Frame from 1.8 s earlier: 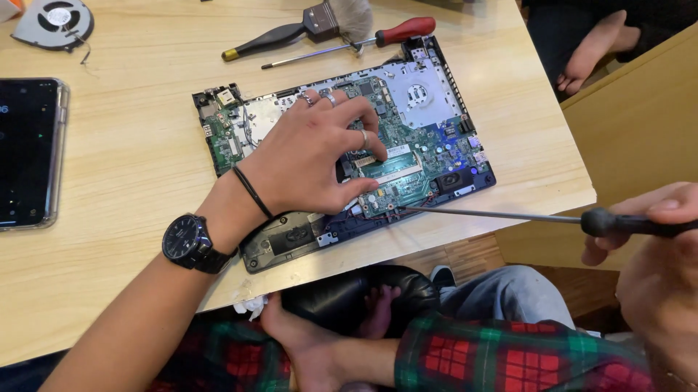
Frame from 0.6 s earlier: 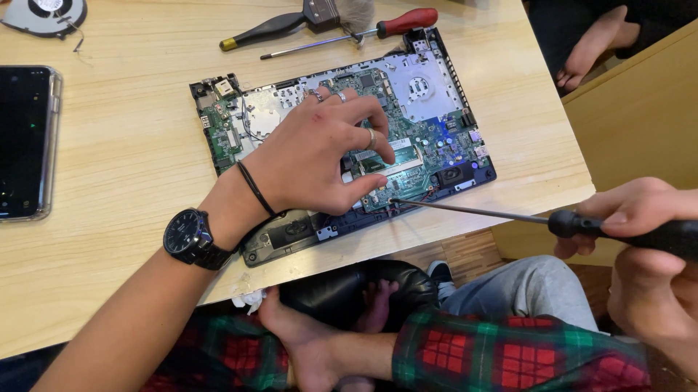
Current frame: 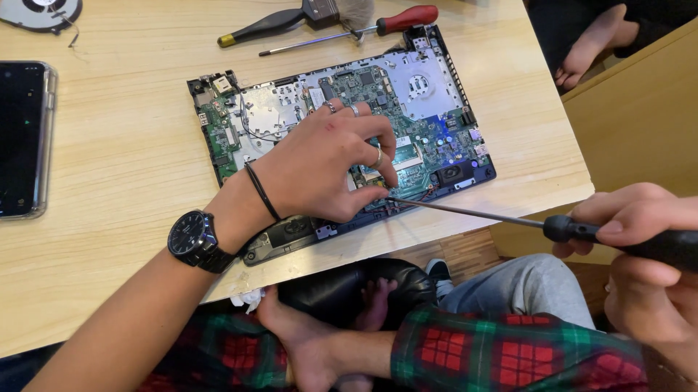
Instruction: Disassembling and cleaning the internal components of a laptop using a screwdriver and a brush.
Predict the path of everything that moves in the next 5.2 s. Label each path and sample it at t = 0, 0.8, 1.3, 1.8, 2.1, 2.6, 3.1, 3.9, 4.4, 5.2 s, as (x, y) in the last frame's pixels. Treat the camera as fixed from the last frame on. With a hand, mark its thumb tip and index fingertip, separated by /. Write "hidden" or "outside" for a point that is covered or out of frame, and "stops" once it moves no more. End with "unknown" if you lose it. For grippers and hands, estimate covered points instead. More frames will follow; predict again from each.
long black-handled screwdriver: (558, 229) (588, 231) (622, 228) (610, 197) (694, 126) outside (561, 121) (486, 123) (495, 114) (621, 54)
left hand: (388, 198)/(388, 190) (396, 202)/(393, 192) (404, 188)/(402, 185) (401, 165)/(405, 166) (402, 147)/(417, 155) (408, 148)/(420, 158) (371, 192)/(396, 133) (371, 193)/(390, 149) (373, 192)/(390, 149) (394, 165)/(385, 163)
right hand: (653, 259)/(622, 230) outside/(661, 236) outside/(693, 238) outside/(673, 196) outside outside (676, 69)/(555, 67) (536, 86)/(485, 97) (558, 75)/(494, 92) outside/(644, 3)

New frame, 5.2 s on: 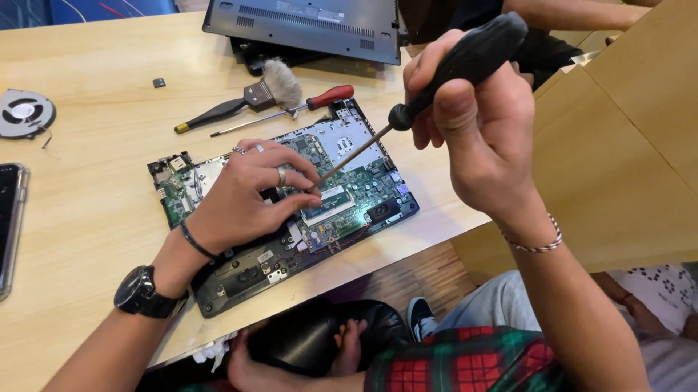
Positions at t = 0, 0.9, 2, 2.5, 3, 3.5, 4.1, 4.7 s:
long black-handled screwdriver: (401, 117) (442, 101) (428, 108) (443, 105) (473, 102) (477, 102) (473, 110) (481, 120)
tiny dark screw: hidden (307, 174) (304, 175) (303, 170) (291, 163) (293, 162) (299, 162) (301, 178)
left hand: (324, 204)/(316, 203) (290, 159)/(285, 185) (310, 176)/(302, 173) (302, 166)/(301, 163) (286, 155)/(299, 169) (303, 166)/(298, 163) (307, 174)/(307, 166) (311, 184)/(306, 176)
right hand: (451, 90)/(418, 87) (519, 72)/(475, 62) (500, 78)/(464, 68) (528, 77)/(491, 58) (581, 88)/(527, 56) (576, 96)/(537, 73) (568, 99)/(530, 78) (576, 111)/(537, 82)

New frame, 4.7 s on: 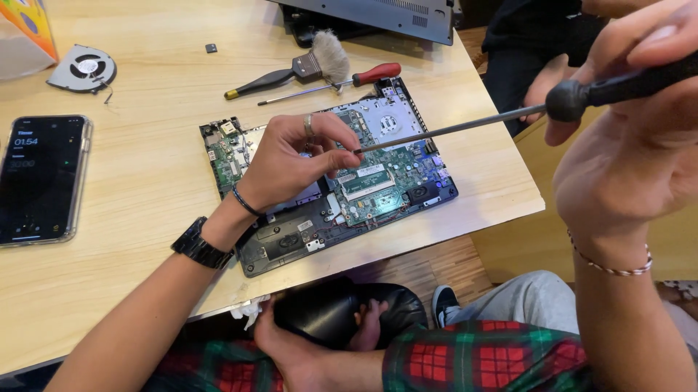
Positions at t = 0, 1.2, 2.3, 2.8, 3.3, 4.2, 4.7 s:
long black-handled screwdriver: (566, 101) (480, 90) (517, 224) (491, 233) (482, 240) (457, 158) (399, 153)
left hand: (359, 161)/(355, 152) (370, 169)/(360, 171) (357, 222)/(370, 189) (357, 221)/(370, 191) (358, 221)/(371, 191) (398, 205)/(389, 207) (389, 198)/(386, 206)
right hand: (690, 92)/(636, 63) (543, 52)/(522, 49) (567, 237)/(591, 208) (532, 252)/(541, 231) (524, 261)/(532, 240) (410, 137)/(445, 164) (444, 127)/(443, 65)

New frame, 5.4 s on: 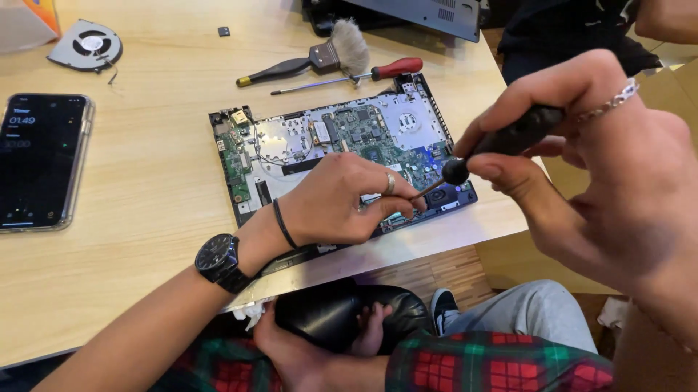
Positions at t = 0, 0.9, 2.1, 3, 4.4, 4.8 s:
long black-handled screwdriver: (456, 171) (465, 159) (446, 178) (431, 164) (449, 116) (441, 169)
left hand: (412, 205)/(422, 212) (408, 198)/(413, 221) (421, 208)/(439, 197) (413, 210)/(427, 198) (410, 208)/(417, 201) (400, 202)/(413, 218)
right hand: (473, 152)/(506, 114) (462, 161)/(474, 96) (485, 173)/(470, 161) (476, 180)/(443, 151) (416, 138)/(452, 79) (481, 168)/(427, 137)

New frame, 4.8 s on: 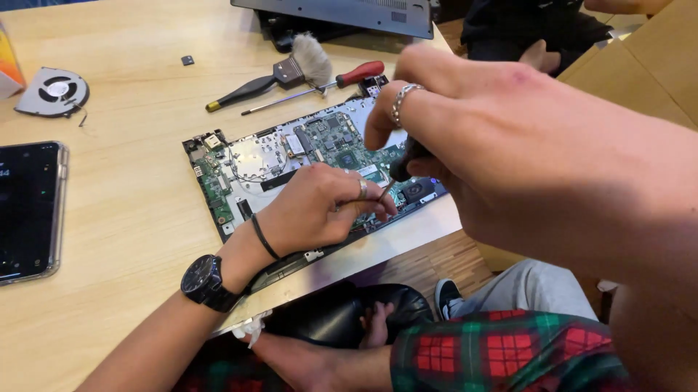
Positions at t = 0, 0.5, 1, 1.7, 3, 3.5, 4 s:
long black-handled screwdriver: (401, 169) (398, 172) (393, 171) (430, 174) (544, 107) (468, 142) (447, 169)
opened laptop with exposed motherboard: (318, 183) (318, 183) (318, 183) (318, 183) (318, 183) (326, 189) (323, 204)
left hand: (376, 203)/(391, 217) (378, 203)/(393, 217) (382, 211)/(395, 205) (164, 95)/(189, 87) (277, 128)/(277, 131) (300, 146)/(295, 123) (291, 162)/(299, 132)
right hand: (437, 162)/(384, 141) (430, 165)/(408, 156) (437, 163)/(403, 151) (474, 172)/(455, 119) (577, 96)/(585, 128) (485, 147)/(469, 160) (466, 172)/(445, 193)

